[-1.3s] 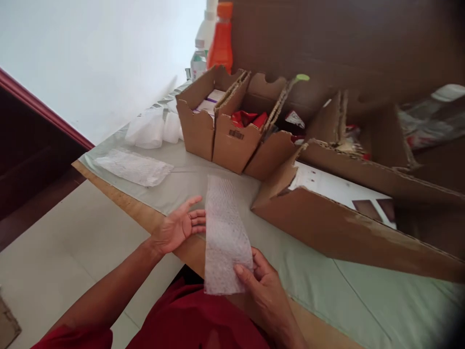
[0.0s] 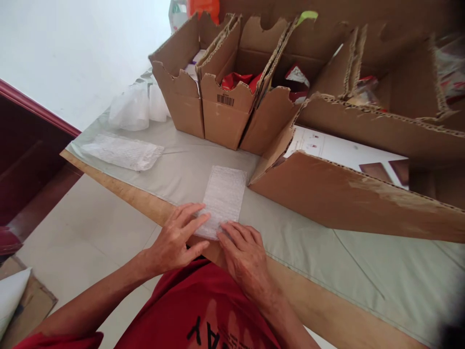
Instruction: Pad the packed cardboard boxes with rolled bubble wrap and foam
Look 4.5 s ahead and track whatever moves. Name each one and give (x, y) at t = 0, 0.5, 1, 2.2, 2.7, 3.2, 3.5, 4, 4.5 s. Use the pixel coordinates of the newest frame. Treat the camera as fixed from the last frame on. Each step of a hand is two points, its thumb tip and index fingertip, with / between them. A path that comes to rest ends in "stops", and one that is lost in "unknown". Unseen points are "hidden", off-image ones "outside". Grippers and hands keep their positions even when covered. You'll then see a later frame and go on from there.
bubble wrap strip: (222, 202) (222, 204) (220, 207) (239, 238) (277, 267) (377, 228) (455, 197) hidden hidden
cardboard box with white carton: (356, 173) (356, 173) (356, 173) (356, 173) (356, 173) (356, 173) (356, 173) (356, 173) (404, 223)
left hand: (205, 236)/(213, 216) (207, 221)/(214, 212) (206, 211)/(211, 204) (244, 249)/(248, 236) (264, 285)/(271, 280) (277, 269)/(281, 253) (270, 263)/(273, 251) (256, 202)/(253, 184) (285, 223)/(275, 186)
right hand: (229, 242)/(216, 234) (228, 239)/(220, 231) (226, 233)/(220, 225) (252, 254)/(250, 229) (297, 276)/(294, 248) unknown

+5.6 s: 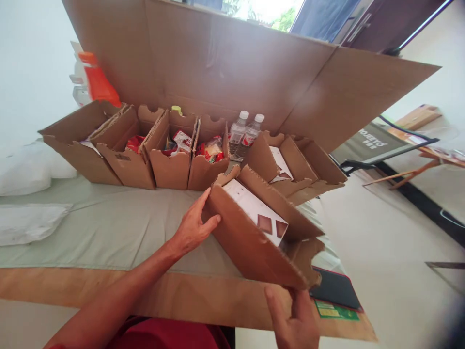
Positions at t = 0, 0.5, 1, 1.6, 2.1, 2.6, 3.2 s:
cardboard box with white carton: (263, 229) (267, 213) (254, 171) (250, 158) stops
cardboard box with bread snack bag: (209, 153) (209, 153) (209, 153) (209, 153) (208, 173) (258, 241) (269, 205)
left hand: (216, 218)/(210, 190) (248, 277)/(232, 224) (227, 203)/(222, 214) (226, 236)/(230, 237) (164, 246)/(169, 246) (189, 258)/(188, 240) (218, 237)/(212, 211)
right hand: (272, 287)/(281, 278) (266, 257)/(266, 255) (260, 225)/(259, 221) (243, 206)/(239, 194) (223, 204)/(219, 205) unknown

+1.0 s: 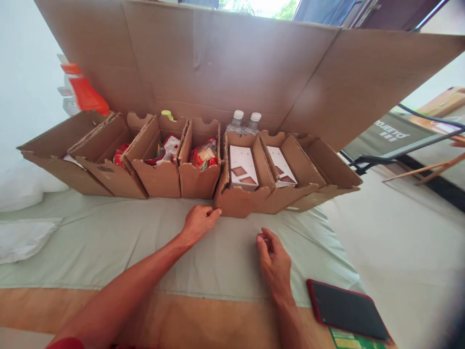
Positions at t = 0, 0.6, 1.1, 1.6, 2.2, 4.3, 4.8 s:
wide bubble wrap sheet: (25, 238) (25, 238) (25, 238) (25, 238) (25, 238) (123, 248) (149, 260)
cardboard box with white carton: (246, 176) (240, 162) stops
cardboard box with bread snack bag: (201, 161) (201, 161) (198, 183) (253, 260) (266, 214) (194, 206) (194, 206)
left hand: (221, 211)/(217, 224) (219, 250)/(224, 250) (148, 264)/(155, 263) (176, 277)/(177, 255) (211, 251)/(206, 220) (96, 298)/(114, 282) (6, 203)/(8, 197)
right hand: (259, 236)/(259, 230) (235, 216)/(231, 203) (210, 216)/(208, 216) unknown

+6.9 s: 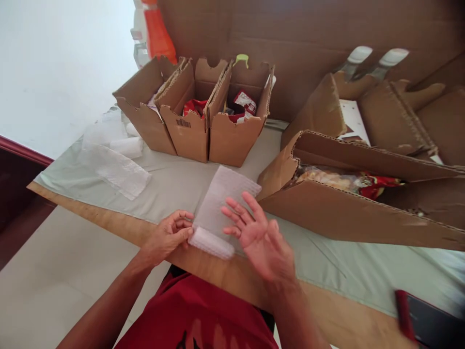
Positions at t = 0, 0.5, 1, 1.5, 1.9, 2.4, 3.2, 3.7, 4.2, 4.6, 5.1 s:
bubble wrap strip: (222, 211) (219, 204) (213, 228) (215, 236) (212, 252) (218, 228) (222, 214) stops
left hand: (195, 228)/(191, 221) (189, 230)/(198, 221) (199, 221)/(202, 214) (210, 216)/(211, 203) (218, 206)/(227, 205) (207, 225)/(218, 206) (193, 252)/(203, 234) (190, 263)/(198, 239) (190, 256)/(201, 251) (196, 252)/(203, 239) (200, 243)/(207, 229)
right hand: (269, 224)/(245, 200) (222, 237)/(216, 232) (205, 290)/(199, 277) (201, 293)/(190, 291) (197, 316)/(183, 305) (209, 293)/(196, 283) (214, 286)/(207, 274) (212, 274)/(206, 265) (222, 267)/(215, 258) (219, 262)/(210, 254) (222, 257)/(214, 247)

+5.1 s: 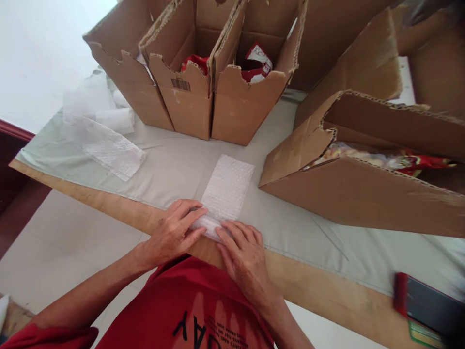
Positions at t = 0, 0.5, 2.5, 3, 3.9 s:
bubble wrap strip: (224, 196) (226, 203) hidden (461, 208) hidden
cardboard box with bread snack bag: (371, 167) (371, 167) (411, 189) (427, 178) hidden
left hand: (202, 226)/(209, 213) (208, 226)/(213, 210) (323, 183)/(362, 182) (305, 188)/(345, 149) (305, 217)/(292, 152)

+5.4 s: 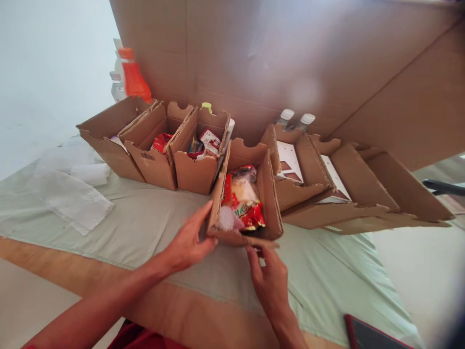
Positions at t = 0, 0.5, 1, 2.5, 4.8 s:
wide bubble wrap sheet: (73, 201) (73, 201) (73, 201) (73, 201) (141, 246)
cardboard box with bread snack bag: (246, 197) (243, 163) stops
cardboard box with dark red packets: (201, 150) (201, 150) (201, 150) (185, 222) (257, 216)
left hand: (216, 235)/(216, 207) (221, 212)/(223, 206) (225, 229)/(227, 223) (146, 242)/(149, 224) (135, 290)/(141, 293)
right hand: (251, 246)/(248, 248) (245, 239)/(238, 236) (237, 243)/(231, 233) (211, 293)/(202, 285) (206, 279)/(199, 265)

